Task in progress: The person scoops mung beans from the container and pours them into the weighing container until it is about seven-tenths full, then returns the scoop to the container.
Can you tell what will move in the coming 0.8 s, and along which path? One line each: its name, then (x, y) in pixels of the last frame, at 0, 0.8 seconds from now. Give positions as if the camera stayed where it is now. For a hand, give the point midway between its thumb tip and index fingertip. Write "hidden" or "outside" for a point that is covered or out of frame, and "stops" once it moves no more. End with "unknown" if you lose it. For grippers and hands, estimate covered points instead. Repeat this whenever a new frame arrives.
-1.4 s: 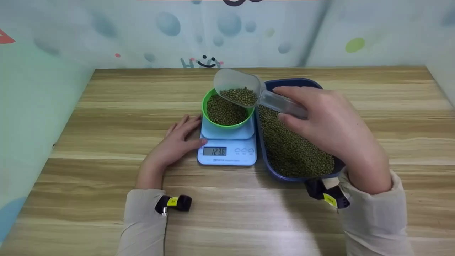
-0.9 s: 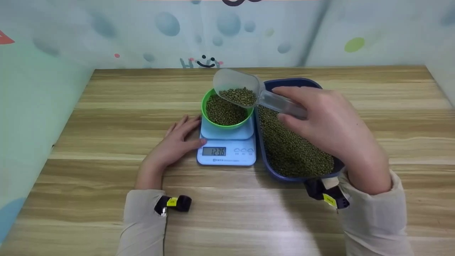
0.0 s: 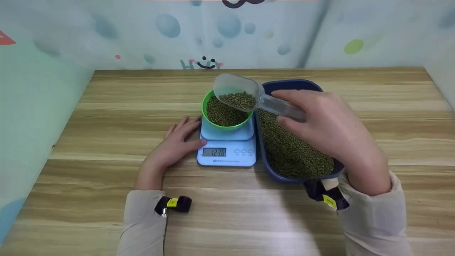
right hand: (273, 102) (283, 106)

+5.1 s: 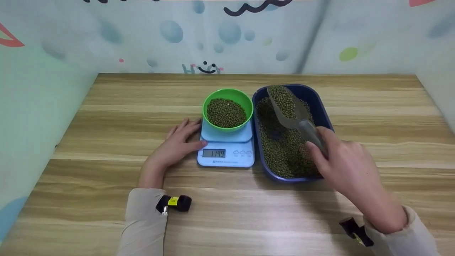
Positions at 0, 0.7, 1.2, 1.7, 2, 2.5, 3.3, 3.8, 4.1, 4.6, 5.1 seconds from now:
clear plastic scoop: (292, 114) (301, 100) (291, 106) (280, 107) (278, 105) (278, 104) (273, 103) (266, 103) (261, 102) (255, 93) (267, 91)
right hand: (311, 133) (321, 124) (319, 116) (308, 111) (306, 106) (307, 105) (302, 100) (296, 100) (291, 99) (283, 90) (299, 90)

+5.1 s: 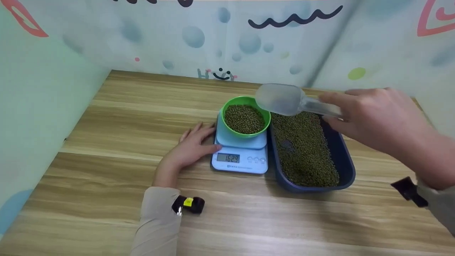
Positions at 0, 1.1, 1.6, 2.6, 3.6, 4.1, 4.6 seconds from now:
clear plastic scoop: (291, 102) (322, 153) (327, 165) (299, 140) (294, 132) stops
right hand: (322, 103) (348, 157) (354, 164) (311, 142) (308, 146) (307, 160) (308, 160)

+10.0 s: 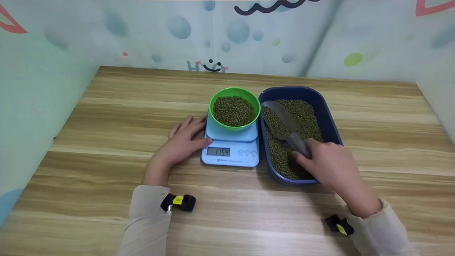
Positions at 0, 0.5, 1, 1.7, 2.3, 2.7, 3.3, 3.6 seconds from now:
clear plastic scoop: (284, 125) (285, 125) (284, 125) (287, 121) (296, 111) (288, 107) (280, 99) (280, 97)
right hand: (301, 151) (302, 151) (302, 151) (303, 149) (315, 138) (309, 121) (307, 108) (303, 102)

